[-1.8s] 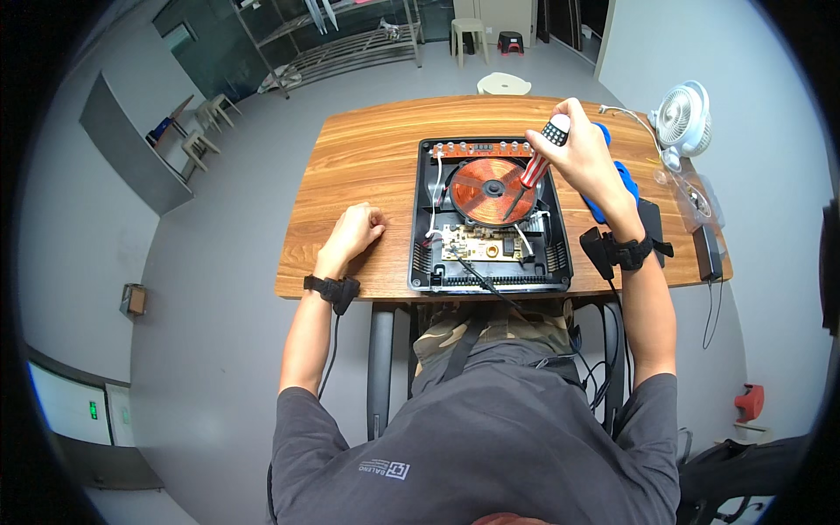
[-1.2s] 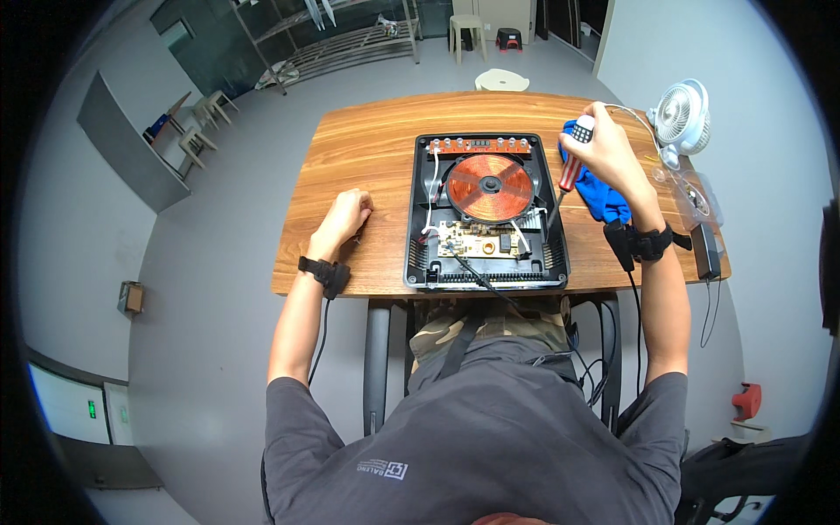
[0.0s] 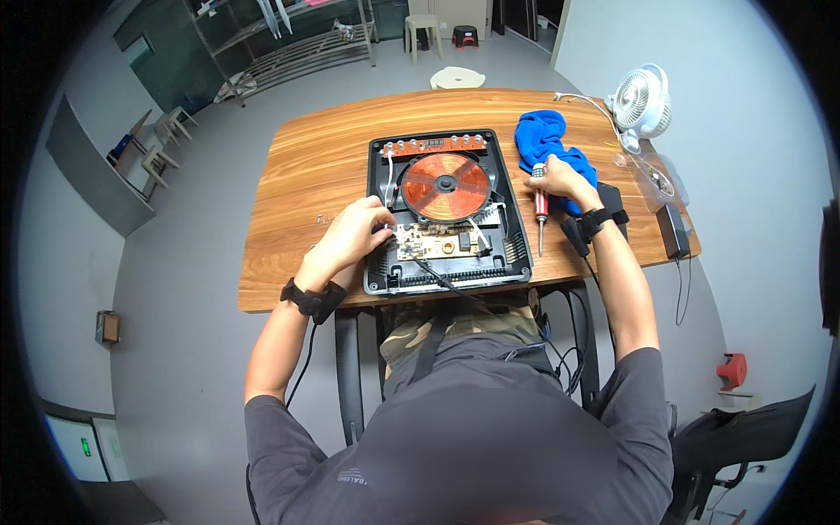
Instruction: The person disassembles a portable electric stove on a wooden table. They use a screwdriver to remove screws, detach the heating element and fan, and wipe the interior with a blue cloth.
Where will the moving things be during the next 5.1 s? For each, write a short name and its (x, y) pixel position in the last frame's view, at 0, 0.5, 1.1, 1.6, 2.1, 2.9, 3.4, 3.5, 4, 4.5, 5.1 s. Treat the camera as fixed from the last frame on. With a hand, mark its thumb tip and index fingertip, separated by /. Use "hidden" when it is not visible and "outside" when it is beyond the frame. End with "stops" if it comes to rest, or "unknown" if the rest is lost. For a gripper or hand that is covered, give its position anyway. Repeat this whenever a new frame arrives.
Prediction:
right hand: (526, 184)/(550, 171) (519, 183)/(544, 177) (417, 249)/(419, 240) (414, 250)/(417, 245) (414, 250)/(421, 244) (414, 249)/(423, 244) (414, 249)/(423, 244) (414, 250)/(423, 245) (414, 248)/(424, 243) (418, 248)/(423, 245) (421, 246)/(421, 243)

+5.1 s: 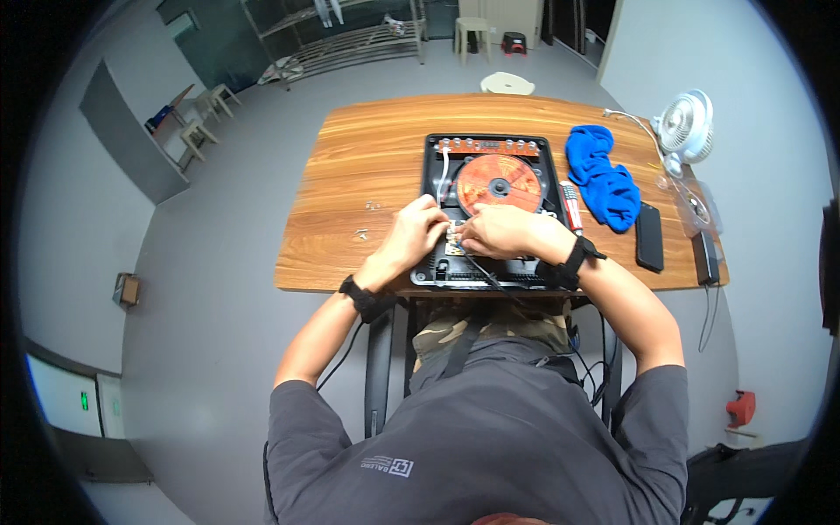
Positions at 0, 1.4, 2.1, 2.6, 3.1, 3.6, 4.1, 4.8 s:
round copper heating coil: (499, 186) (489, 193) (492, 194) (499, 171) (501, 178) (497, 168) (486, 164) (496, 152)
circuit board with heat sink: (458, 244) (497, 242) (502, 245) (506, 230) (499, 239) (498, 229) (494, 222) (502, 227)
left hand: (445, 225)/(443, 221) (453, 260)/(451, 224) (451, 256)/(455, 231) (449, 241)/(445, 214) (449, 250)/(438, 222) (450, 240)/(437, 212) (443, 239)/(427, 213) (450, 250)/(426, 224)
right hand: (468, 245)/(467, 242) (514, 172)/(521, 169) (517, 165)/(521, 176) (526, 140)/(527, 156) (527, 146)/(527, 161) (528, 138)/(525, 151) (517, 136)/(512, 147) (529, 131)/(526, 141)

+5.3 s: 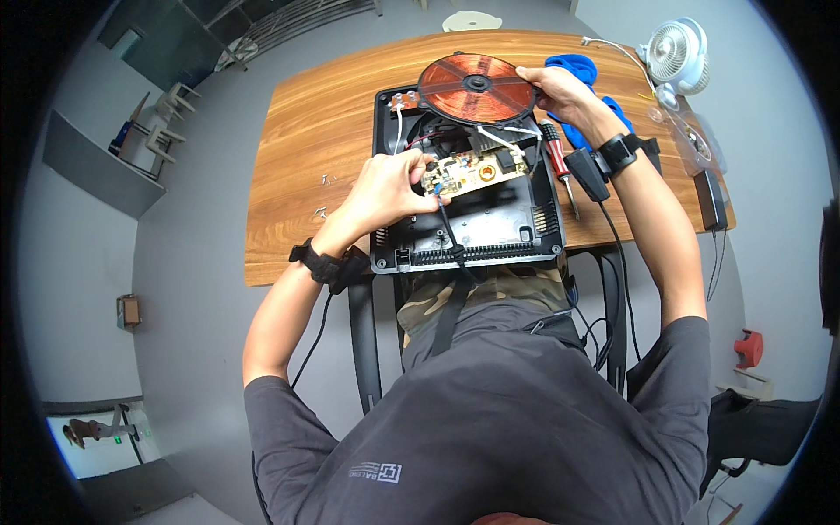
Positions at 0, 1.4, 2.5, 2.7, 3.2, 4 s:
round copper heating coil: (475, 85) (373, 113) (305, 144) (305, 153) (314, 167) (316, 166)
circuit board with heat sink: (474, 172) (396, 185) (302, 225) (305, 226) (307, 228) (318, 223)
left hand: (437, 202)/(402, 182) (366, 216)/(333, 201) (289, 256)/(261, 241) (297, 256)/(270, 241) (303, 253)/(295, 229) (307, 249)/(290, 236)
right hand: (515, 68)/(512, 81) (417, 76)/(415, 91) (336, 111)/(345, 118) (336, 121)/(346, 128) (339, 133)/(346, 143) (330, 152)/(341, 155)

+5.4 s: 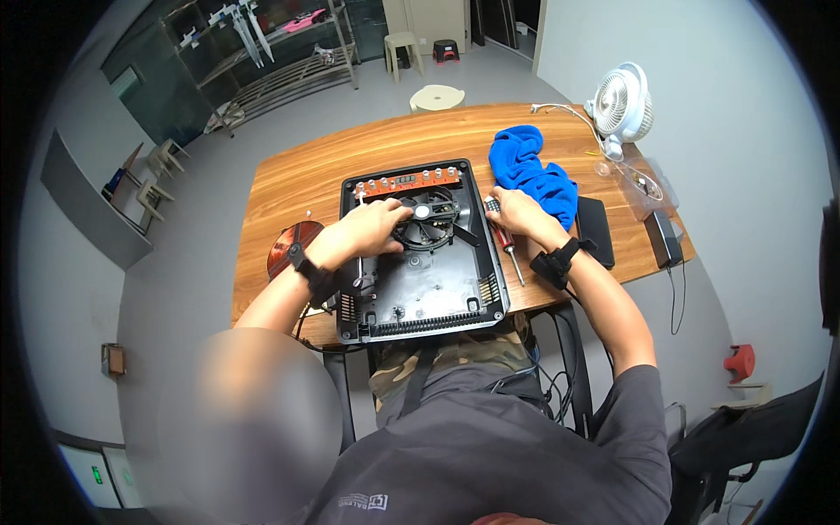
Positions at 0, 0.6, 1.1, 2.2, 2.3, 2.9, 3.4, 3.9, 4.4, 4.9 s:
red-handled screwdriver: (503, 234) (505, 235) (504, 232) (444, 165) (442, 166) (448, 161) (442, 166) (453, 165) stops
left hand: (397, 250)/(411, 211) (432, 219)/(431, 205) stops
right hand: (489, 215)/(496, 200) (489, 219)/(497, 203) (492, 216)/(501, 201) (462, 150)/(473, 123) (461, 149)/(473, 123) (464, 146)/(476, 122) (444, 143)/(484, 146) (461, 140)/(495, 144) (472, 155)/(471, 145) (450, 162)/(445, 143)

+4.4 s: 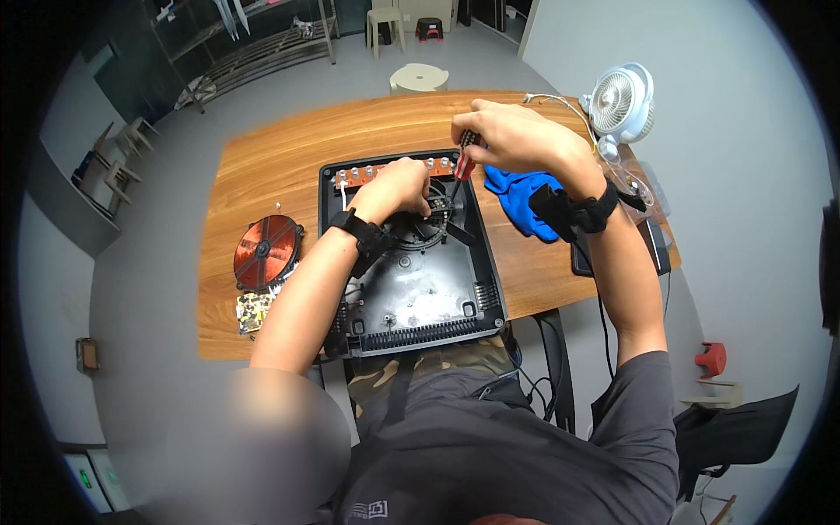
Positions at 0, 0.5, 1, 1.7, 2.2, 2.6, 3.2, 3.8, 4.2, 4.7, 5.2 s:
right hand: (470, 152)/(469, 139) (445, 157)/(440, 135) (447, 144)/(456, 135) (446, 152)/(448, 139) (454, 147)/(451, 132) (452, 144)/(449, 129) (459, 148)/(454, 134) (455, 145)/(458, 128) stops

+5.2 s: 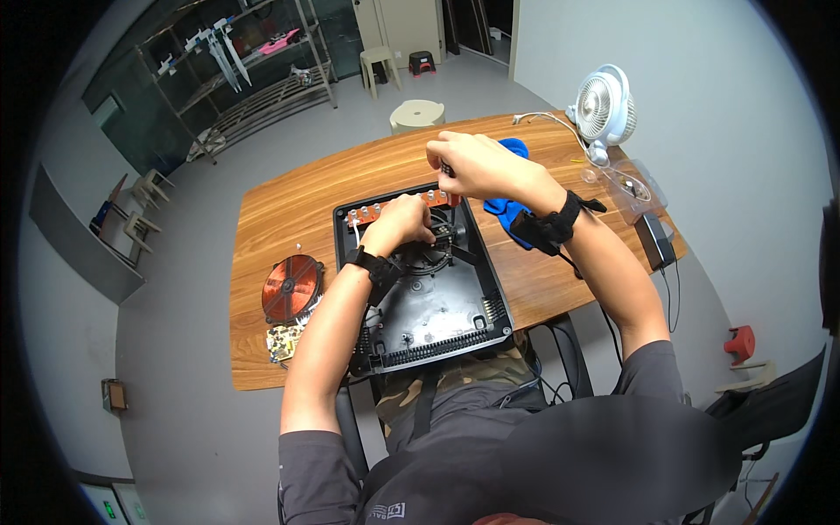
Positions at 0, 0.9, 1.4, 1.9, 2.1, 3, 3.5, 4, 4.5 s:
red-handled screwdriver: (453, 197) (454, 194) (455, 190) (460, 182) (465, 179) (472, 178) (455, 184) (442, 182) (379, 204)
left hand: (428, 244)/(423, 229) (428, 244)/(423, 229) (427, 242)/(422, 227) (432, 234)/(425, 224) (444, 226)/(442, 219) (417, 208)/(422, 204) (320, 244)/(323, 241) (323, 242)/(323, 238) (376, 240)/(377, 227)
right hand: (440, 177)/(444, 164) (443, 179)/(449, 158) (443, 170)/(449, 155) (450, 159)/(457, 145) (457, 156)/(466, 144) (466, 153)/(474, 141) (449, 159)/(458, 147) (433, 159)/(442, 146) (367, 186)/(372, 169)

